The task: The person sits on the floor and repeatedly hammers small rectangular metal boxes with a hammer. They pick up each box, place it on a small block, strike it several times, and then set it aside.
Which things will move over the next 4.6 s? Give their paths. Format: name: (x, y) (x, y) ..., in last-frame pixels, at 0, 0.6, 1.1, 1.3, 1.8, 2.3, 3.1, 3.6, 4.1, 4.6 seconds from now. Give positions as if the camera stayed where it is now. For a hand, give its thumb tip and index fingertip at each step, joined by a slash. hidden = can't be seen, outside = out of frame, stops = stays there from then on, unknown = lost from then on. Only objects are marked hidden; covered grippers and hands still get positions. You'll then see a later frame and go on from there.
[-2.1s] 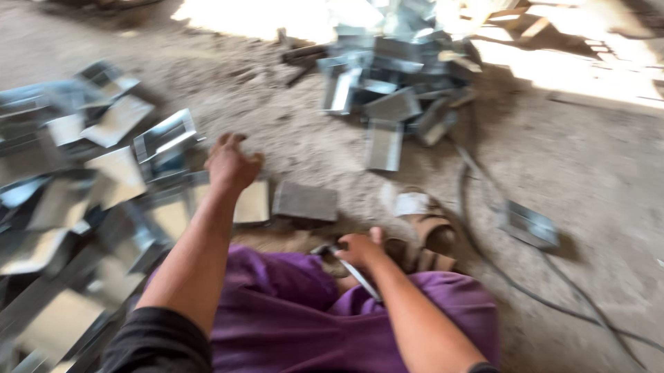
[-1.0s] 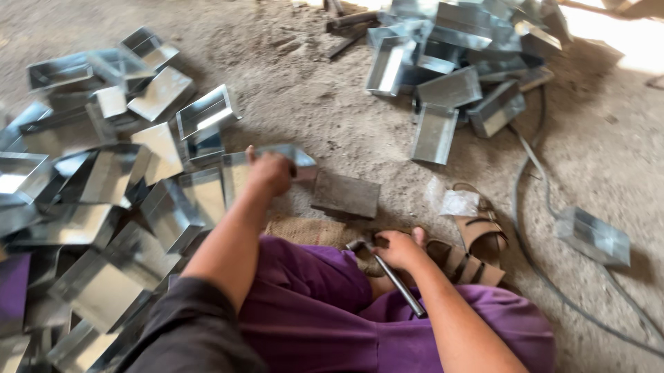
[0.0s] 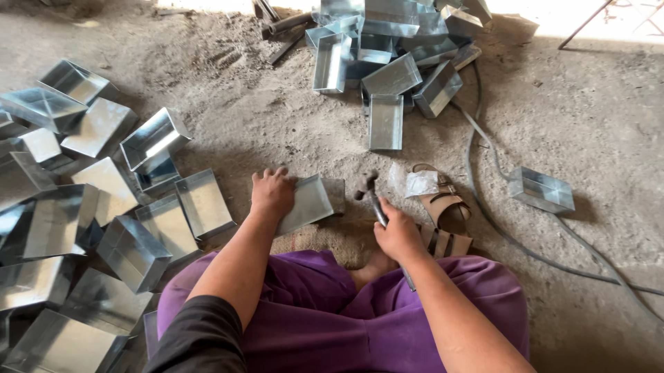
ball-peen hammer: (380, 212) (428, 166) (370, 179) (472, 137) (339, 164) (406, 171) (392, 187) (411, 179) (360, 194) (384, 180)
rectangular sheet-metal box: (304, 203) (293, 184) (283, 190) (306, 191) (300, 198) (282, 193) (285, 192) (289, 207) (284, 211) (296, 193)
left hand: (292, 185)/(296, 179) (301, 184)/(306, 177) (304, 179)/(305, 177) (308, 183)/(306, 171) (310, 182)/(308, 169) (303, 188)/(310, 179) (309, 221)/(292, 165) (300, 217)/(283, 168) (287, 207)/(263, 179) (318, 195)/(290, 162)
right hand: (377, 227)/(380, 199) (412, 190)/(416, 176) (371, 198)/(378, 173) (448, 183)/(454, 166) (352, 185)/(353, 163) (398, 199)/(408, 189) (386, 208)/(389, 197) (409, 203)/(414, 193) (362, 208)/(368, 196) (380, 197)/(389, 186)

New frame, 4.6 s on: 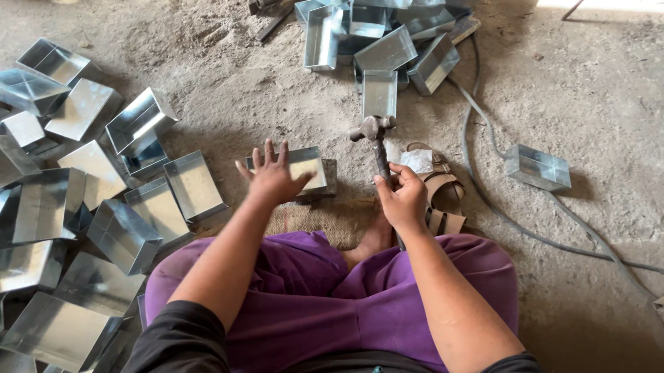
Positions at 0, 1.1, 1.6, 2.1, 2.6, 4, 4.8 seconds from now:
ball-peen hammer: (382, 161) (382, 168) (406, 164) (495, 122) (332, 137) (408, 162) (353, 174)
rectangular sheet-metal box: (288, 173) (291, 158) (291, 171) (327, 169) (333, 171) (293, 175) (299, 184)
left hand: (313, 176)/(284, 142) (268, 146)/(264, 149) (290, 161)/(296, 155) (301, 165)/(302, 152) (303, 168)/(302, 157) (309, 202)/(290, 149) (296, 216)/(300, 158)
right hand: (377, 177)/(386, 167) (386, 188)/(398, 164) (395, 187)/(398, 176) (475, 167)/(485, 148) (350, 167)/(349, 148) (405, 192)/(415, 170) (360, 193)/(363, 181)

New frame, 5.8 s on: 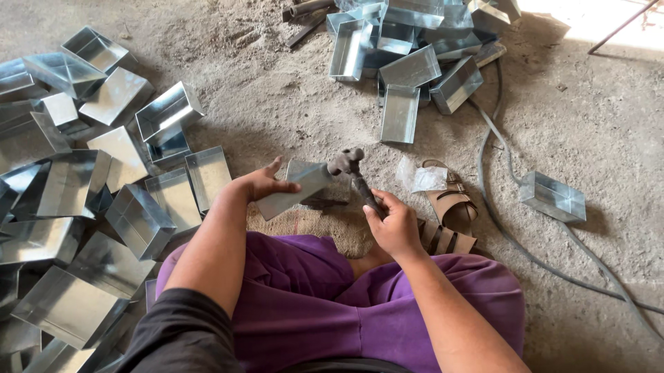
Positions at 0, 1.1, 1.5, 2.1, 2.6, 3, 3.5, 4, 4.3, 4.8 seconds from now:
ball-peen hammer: (361, 186) (381, 260) (361, 227) (380, 211) (380, 222) (396, 187) (374, 187) (459, 170) (407, 181) (400, 174)
rectangular sheet-metal box: (294, 189) (331, 201) (341, 46) (398, 28) stops
rectangular sheet-metal box: (139, 221) (139, 221) (139, 221) (139, 221) (182, 173) (293, 177) (297, 178) (293, 192) (295, 194) (319, 156)
left hand: (299, 192)/(278, 154) (332, 227)/(343, 182) (355, 73)/(347, 42) (133, 242)/(122, 246) (196, 174)/(192, 180) (338, 188)/(331, 177) (301, 210)/(291, 150) (299, 189)/(281, 168) (297, 188)/(277, 173) (322, 191)/(292, 132)
right hand: (368, 207)/(373, 192) (351, 229)/(358, 218) (353, 239)/(364, 215) (367, 220)/(376, 203) (371, 219)/(373, 218) (389, 197)/(396, 182) (374, 198)/(375, 183) (441, 188)/(440, 182) (394, 195)/(392, 193) (400, 189)/(412, 170)

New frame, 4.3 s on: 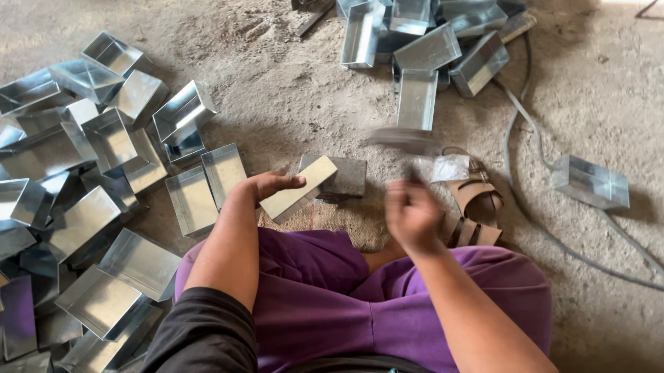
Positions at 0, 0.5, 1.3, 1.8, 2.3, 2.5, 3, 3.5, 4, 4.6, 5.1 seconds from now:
ball-peen hammer: (408, 169) (401, 162) (430, 149) (414, 152) (365, 171) (390, 159) (417, 161) (536, 122) (351, 119) (425, 162) (418, 180)
rectangular sheet-metal box: (299, 188) (318, 148) (316, 147) (305, 170) (292, 183) (300, 176) (315, 178) (332, 167) (334, 167) (304, 197) (304, 158)
left hand: (301, 181)/(283, 166) (326, 183)/(292, 125) (329, 182)/(295, 128) (308, 181)/(290, 134) (301, 179)/(284, 155) (306, 197)/(290, 147) (305, 159)/(305, 155) (321, 167)/(319, 154) (326, 170)/(321, 152) (323, 163)/(318, 140) (285, 161)/(285, 156)
right hand: (395, 184)/(393, 183) (402, 178)/(414, 157) (408, 174)/(412, 160) (409, 169)/(412, 161) (371, 179)/(376, 169) (386, 174)/(388, 170) (409, 174)/(412, 168) (482, 156)/(495, 130) (360, 145)/(360, 124) (416, 175)/(420, 170) (398, 190)/(402, 186)

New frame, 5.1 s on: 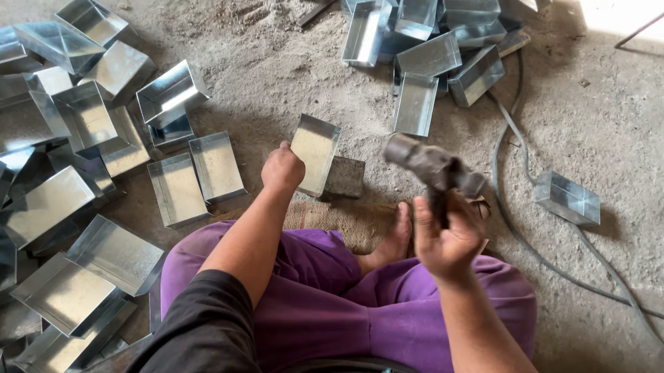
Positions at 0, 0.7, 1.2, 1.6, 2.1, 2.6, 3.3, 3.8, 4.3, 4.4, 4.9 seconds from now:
ball-peen hammer: (437, 192) (375, 188) (379, 190) (455, 139) (365, 145) outside (382, 171) (409, 163) (387, 181) (378, 186) (374, 192)
rectangular sheet-metal box: (313, 155) (312, 157) (315, 161) (342, 169) (341, 172) (312, 161) (311, 164) (325, 173) (320, 171) stops
left hand: (289, 155)/(287, 150) (294, 152)/(290, 156) (297, 148)/(295, 149) (323, 160)/(325, 141) (321, 161)/(323, 140) (319, 158)/(328, 154) (320, 159)/(327, 157) (326, 209)/(323, 144) (312, 199)/(320, 141) stops
right hand: (416, 200)/(420, 196) (379, 204)/(384, 198) (382, 207)/(386, 201) (447, 164)/(452, 154) (373, 165)/(378, 142) (522, 178)/(529, 166) (383, 191)/(388, 176) (402, 179)/(409, 165) (386, 191)/(388, 178) (383, 198)/(383, 187) (380, 201)/(382, 189)

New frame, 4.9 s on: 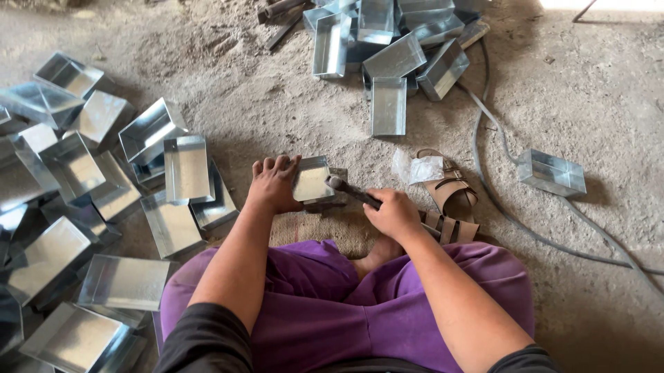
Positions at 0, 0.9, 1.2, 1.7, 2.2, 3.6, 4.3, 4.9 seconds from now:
ball-peen hammer: (358, 194) (367, 171) (372, 162) (358, 186) (372, 178) (370, 168) (355, 190) (370, 174)
rectangular sheet-metal box: (303, 180) (293, 187) (300, 164) (306, 160) (300, 181) (297, 179) (289, 184) (290, 182)
left hand: (303, 210)/(297, 152) (304, 204)/(277, 146) (317, 195)/(279, 144) (319, 194)/(284, 142) (306, 199)/(287, 155) (306, 207)/(292, 152) (306, 177)/(286, 152) (311, 177)/(281, 150)
right hand: (365, 202)/(366, 189) (365, 188)/(368, 187) (373, 180)/(373, 180) (365, 194)/(367, 187) (375, 191)/(379, 181) (370, 180)/(372, 181) (358, 199)/(364, 187) (370, 185)/(376, 181)

